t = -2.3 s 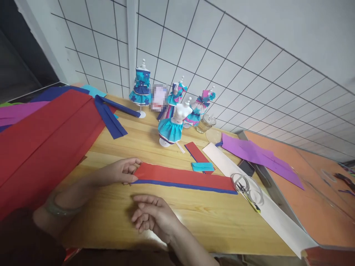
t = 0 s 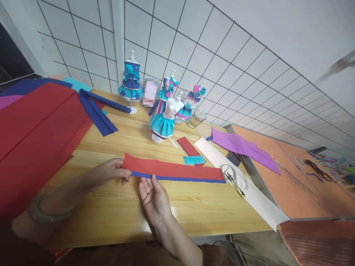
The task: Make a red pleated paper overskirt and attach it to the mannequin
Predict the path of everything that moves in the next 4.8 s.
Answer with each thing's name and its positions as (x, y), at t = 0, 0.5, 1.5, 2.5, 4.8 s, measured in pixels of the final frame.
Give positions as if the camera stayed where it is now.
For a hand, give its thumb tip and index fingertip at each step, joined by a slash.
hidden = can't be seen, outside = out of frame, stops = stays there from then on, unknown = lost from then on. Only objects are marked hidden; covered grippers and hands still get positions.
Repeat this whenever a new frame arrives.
long red paper strip with blue trim: (175, 171) (175, 171) (169, 168) (168, 169) hidden
larger white tape roll: (229, 174) (229, 174) (229, 174) (229, 174) (214, 176)
left hand: (133, 174)/(128, 178) (133, 174)/(130, 178) (127, 170)/(123, 178) (127, 175)/(123, 182) unknown
right hand: (153, 174)/(153, 177) (167, 175)/(167, 178) (205, 178)/(205, 174) (221, 181)/(222, 175) (208, 183)/(209, 182)

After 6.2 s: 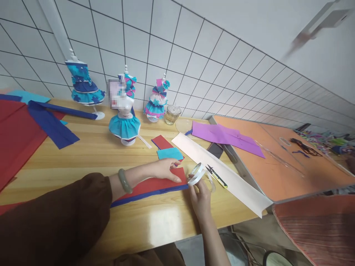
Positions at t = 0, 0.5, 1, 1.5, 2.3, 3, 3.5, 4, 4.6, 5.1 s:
long red paper strip with blue trim: (139, 191) (142, 190) (143, 189) (143, 190) (143, 192) (137, 195) (135, 196) stops
larger white tape roll: (196, 174) (198, 172) (190, 172) (186, 173) stops
black and yellow thread snips: (217, 177) (217, 177) (217, 177) (213, 173) (201, 194) (188, 190) (185, 189) stops
left hand: (181, 185)/(182, 165) (182, 187)/(179, 182) (181, 185)/(179, 182) (182, 186)/(179, 188) (184, 179)/(181, 179) stops
right hand: (190, 183)/(189, 178) (196, 180)/(194, 182) (197, 182)/(193, 181) (217, 178)/(213, 177) (201, 189)/(196, 195) (185, 182)/(181, 190) (183, 181)/(179, 188) stops

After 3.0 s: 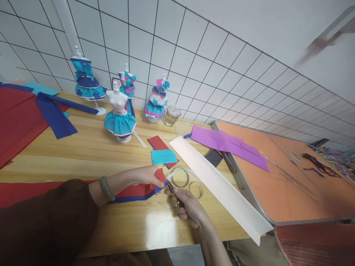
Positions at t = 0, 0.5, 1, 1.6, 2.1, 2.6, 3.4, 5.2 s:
long red paper strip with blue trim: (122, 194) (120, 195) (120, 194) (119, 195) (119, 195) (112, 192) (142, 191) (142, 191)
black and yellow thread snips: (175, 196) (173, 194) (173, 193) (172, 193) (172, 194) (172, 195) (191, 203) (228, 205)
left hand: (167, 188)/(170, 184) (165, 190)/(171, 184) (165, 187)/(170, 184) (164, 188)/(169, 184) (164, 189)/(170, 185) (162, 175)/(160, 178) (178, 181)/(177, 183) unknown
right hand: (173, 187)/(169, 195) (171, 186)/(166, 193) (171, 186)/(166, 192) (170, 187)/(166, 193) (171, 187)/(165, 193) (171, 195)/(170, 204) (191, 201)/(188, 203) unknown

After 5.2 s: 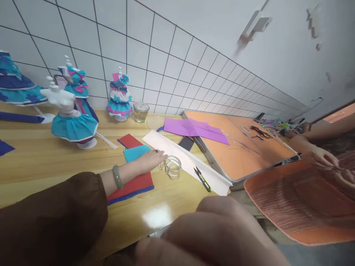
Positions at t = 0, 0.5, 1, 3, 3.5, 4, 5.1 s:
long red paper strip with blue trim: (122, 192) (122, 192) (87, 203) (100, 205) (109, 200) (123, 185) (147, 150)

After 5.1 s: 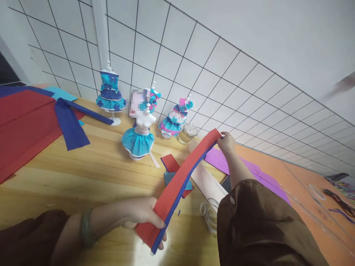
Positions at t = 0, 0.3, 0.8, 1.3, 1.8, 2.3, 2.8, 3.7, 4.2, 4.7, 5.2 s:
long red paper strip with blue trim: (183, 175) (185, 170) (185, 180) (162, 202) (167, 214) (148, 240) (168, 214) (158, 186) (153, 192) (149, 189) (150, 202)
left hand: (169, 229)/(167, 223) (175, 218)/(175, 212) (174, 238)/(177, 224) outside/(148, 257) outside outside outside outside/(151, 256) outside outside outside
right hand: (218, 140)/(221, 133) (215, 140)/(221, 127) (226, 157)/(229, 149) (208, 168)/(209, 168) (194, 174)/(195, 172) unknown

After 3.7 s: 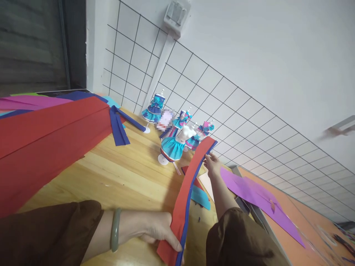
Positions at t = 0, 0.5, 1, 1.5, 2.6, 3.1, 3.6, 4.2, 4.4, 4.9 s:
long red paper strip with blue trim: (185, 188) (186, 189) (180, 188) (180, 199) (186, 182) (185, 179) (185, 173) stops
black and yellow thread snips: hidden hidden hidden hidden outside outside (206, 225) (196, 209) stops
left hand: (181, 257)/(186, 244) outside/(185, 260) (186, 259)/(187, 251) (186, 254)/(187, 250) (189, 214)/(189, 206) (187, 214)/(186, 195) (186, 210)/(185, 189) (186, 198)/(185, 186) (189, 200)/(188, 188) (186, 197)/(185, 187)
right hand: (207, 153)/(207, 154) (206, 157)/(207, 159) (188, 149)/(189, 147) (184, 159)/(184, 150) outside outside (191, 222)/(190, 214) (186, 206)/(186, 217) (186, 207)/(186, 216) (193, 205)/(184, 212)

